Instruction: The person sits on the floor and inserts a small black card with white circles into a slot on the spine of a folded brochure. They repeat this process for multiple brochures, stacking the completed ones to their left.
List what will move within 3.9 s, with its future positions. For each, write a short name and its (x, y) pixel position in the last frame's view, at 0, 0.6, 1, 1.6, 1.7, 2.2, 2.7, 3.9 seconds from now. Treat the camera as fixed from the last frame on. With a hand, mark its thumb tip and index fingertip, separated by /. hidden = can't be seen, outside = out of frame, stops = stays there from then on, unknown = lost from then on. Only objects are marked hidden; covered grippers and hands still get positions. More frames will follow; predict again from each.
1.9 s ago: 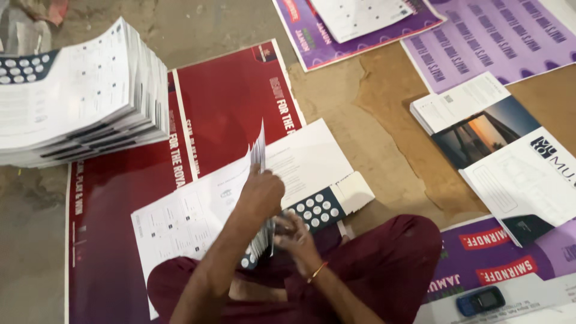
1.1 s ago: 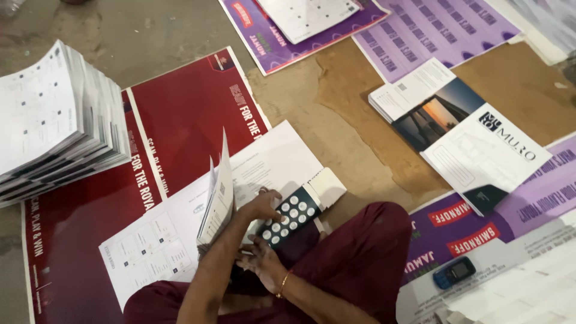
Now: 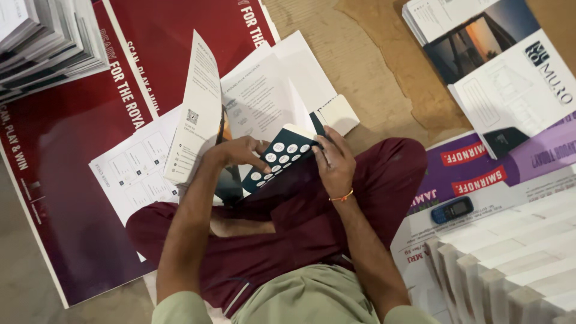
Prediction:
bunch of folded brochures: (198, 121) (226, 117) (236, 103) (239, 103) (239, 103) (229, 112) (228, 115) (211, 119)
brochure with dark dotted flap: (265, 126) (276, 124) (274, 133) (269, 140) (267, 140) hidden hidden hidden
brochure with dark dotted flap: hidden hidden hidden (308, 99) (308, 99) (308, 99) (298, 104) (266, 115)
left hand: (265, 173)/(269, 164) (292, 132)/(288, 115) (301, 129)/(297, 123) (280, 133)/(284, 129) (278, 129)/(281, 131) (292, 116)/(305, 114) (297, 142)/(293, 118) (277, 141)/(269, 133)
right hand: (312, 147)/(317, 136) (320, 143)/(333, 132) (313, 143)/(316, 129) (301, 151)/(306, 132) (297, 154)/(301, 134) (240, 178)/(254, 151) (249, 184)/(255, 165) (312, 143)/(316, 136)

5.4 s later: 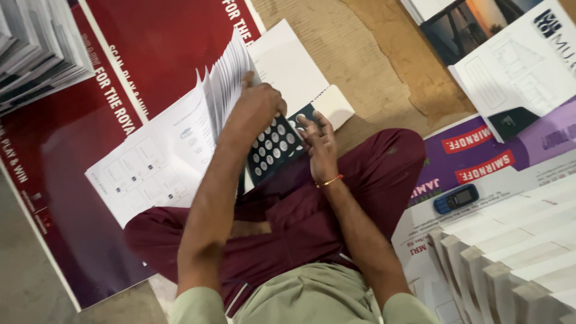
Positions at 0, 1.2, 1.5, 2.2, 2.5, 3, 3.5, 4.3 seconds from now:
bunch of folded brochures: (229, 95) (205, 108) (190, 118) (226, 115) (236, 105) (235, 93) (220, 120) (204, 112)
brochure with dark dotted flap: (292, 81) (277, 103) (265, 116) (271, 116) (279, 121) (276, 130) hidden hidden
brochure with dark dotted flap: hidden hidden hidden hidden hidden (288, 90) (288, 90) (276, 114)
left hand: (275, 107)/(280, 116) (284, 138)/(282, 133) (264, 153)/(262, 149) (294, 124)/(283, 116) (313, 126)/(316, 107) (294, 113)/(294, 118) (304, 109)/(305, 105) (276, 137)/(274, 132)
right hand: (309, 128)/(315, 113) (313, 147)/(321, 133) (319, 137)/(323, 125) (320, 134)/(337, 118) (321, 133)/(337, 114) (321, 132)/(329, 116) (251, 167)/(253, 147) (304, 155)/(309, 146)

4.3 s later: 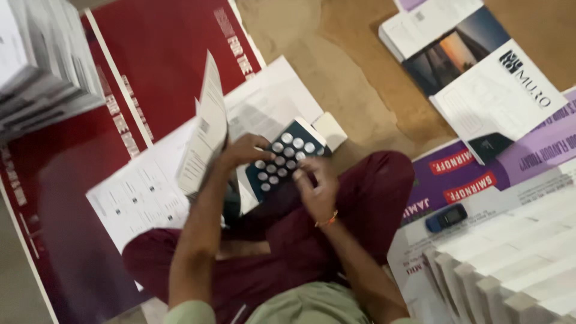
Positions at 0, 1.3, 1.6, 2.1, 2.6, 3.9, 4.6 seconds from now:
bunch of folded brochures: (203, 135) (208, 132) (231, 124) (228, 119) (222, 128) (204, 133) (236, 132)
brochure with dark dotted flap: (273, 135) (265, 127) (275, 132) (264, 149) hidden hidden hidden
brochure with dark dotted flap: hidden hidden hidden (286, 108) (290, 119) (269, 132) (275, 135)
left hand: (271, 158)/(269, 154) (273, 155)/(267, 148) (295, 143)/(297, 118) (271, 136)/(271, 137) (297, 139)/(296, 123) (272, 173)/(268, 168) (297, 142)/(298, 117)
right hand: (298, 173)/(303, 165) (309, 151)/(312, 148) (312, 150)/(330, 134) (291, 163)/(303, 140) (241, 184)/(257, 165) (316, 154)/(319, 147) (316, 151)/(334, 134)

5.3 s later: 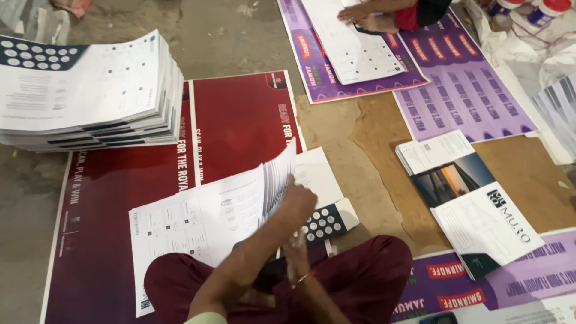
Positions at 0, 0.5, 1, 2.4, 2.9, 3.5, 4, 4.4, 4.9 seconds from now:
bunch of folded brochures: (277, 189) (258, 205) (251, 199) (270, 199) (278, 191) (260, 200) (257, 195) (250, 192) (253, 189)
brochure with dark dotted flap: (317, 193) (309, 199) (299, 210) (299, 210) (289, 203) hidden hidden hidden hidden
brochure with dark dotted flap: hidden hidden hidden hidden (321, 198) (309, 201) (305, 205) stops
left hand: (307, 205)/(307, 206) (311, 225)/(312, 206) (304, 234)/(307, 230) (315, 218)/(327, 206) (298, 219)/(299, 214) (316, 237)/(317, 213) (308, 233)/(304, 227) (295, 237)/(294, 230) (295, 243)/(295, 236)
right hand: (285, 233)/(295, 221) (275, 245)/(279, 233) (287, 255)/(290, 246) (328, 231)/(344, 220) (287, 241)/(303, 223) (267, 261)/(268, 251) (273, 261)/(277, 249) (337, 228)/(343, 219) (327, 233)/(332, 226)

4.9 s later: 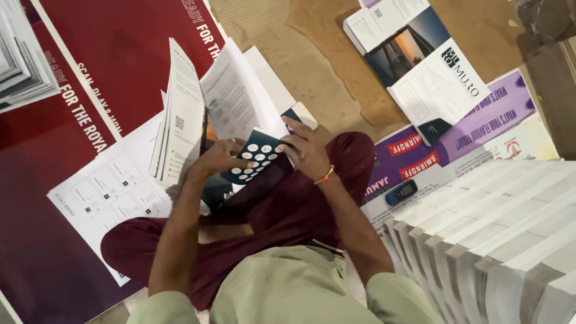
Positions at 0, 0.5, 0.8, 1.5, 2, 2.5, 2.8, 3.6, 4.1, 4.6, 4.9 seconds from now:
bunch of folded brochures: (178, 121) (205, 125) (201, 118) (203, 110) (202, 115) (204, 111) (199, 116) (191, 128) (183, 132) (172, 133) (173, 132)
brochure with dark dotted flap: (245, 121) (246, 120) (244, 123) (245, 129) (242, 133) (239, 133) hidden hidden hidden hidden hidden
brochure with dark dotted flap: hidden hidden hidden (258, 95) (258, 95) (258, 95) (258, 95) (258, 95) (246, 118) (245, 125) (243, 126)
left hand: (251, 167)/(249, 158) (269, 133)/(259, 111) (268, 133)/(277, 116) (262, 121)/(264, 122) (265, 129)/(264, 130) (254, 125)/(255, 128) (256, 116)/(260, 112) (234, 136)/(230, 102) (256, 154)/(255, 132) (246, 152)/(245, 149) (247, 156)/(246, 151)
right hand: (281, 148)/(284, 140) (288, 136)/(297, 128) (281, 140)/(292, 124) (283, 139)/(292, 121) (277, 137)/(289, 117) (280, 135)/(286, 120) (221, 164)/(224, 151) (199, 180)/(201, 163) (253, 194)/(255, 175) (294, 139)/(300, 128) (293, 137)/(296, 130)

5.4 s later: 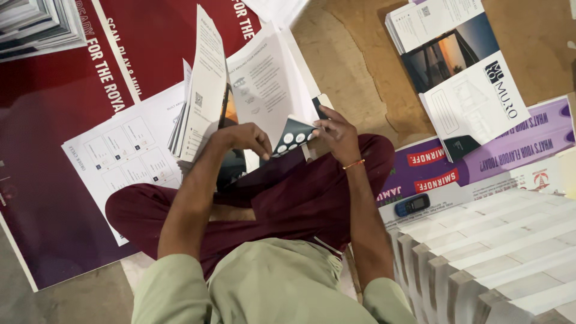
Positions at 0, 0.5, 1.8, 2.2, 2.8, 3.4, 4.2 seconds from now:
bunch of folded brochures: (200, 99) (204, 98) (229, 89) (236, 84) (225, 76) (229, 87) (212, 87)
brochure with dark dotted flap: hidden hidden hidden (294, 83) (294, 83) (287, 92) (287, 96)
left hand: (266, 158)/(269, 153) (271, 136)/(269, 131) (297, 113)/(302, 102) (284, 103)/(282, 108) (282, 90)/(285, 87) (291, 120)/(288, 108) (273, 142)/(268, 137)
right hand: (316, 133)/(317, 124) (321, 131)/(322, 127) (315, 124)/(334, 109) (297, 130)/(310, 111) (247, 141)/(245, 121) (261, 158)/(267, 145) (322, 118)/(328, 107)

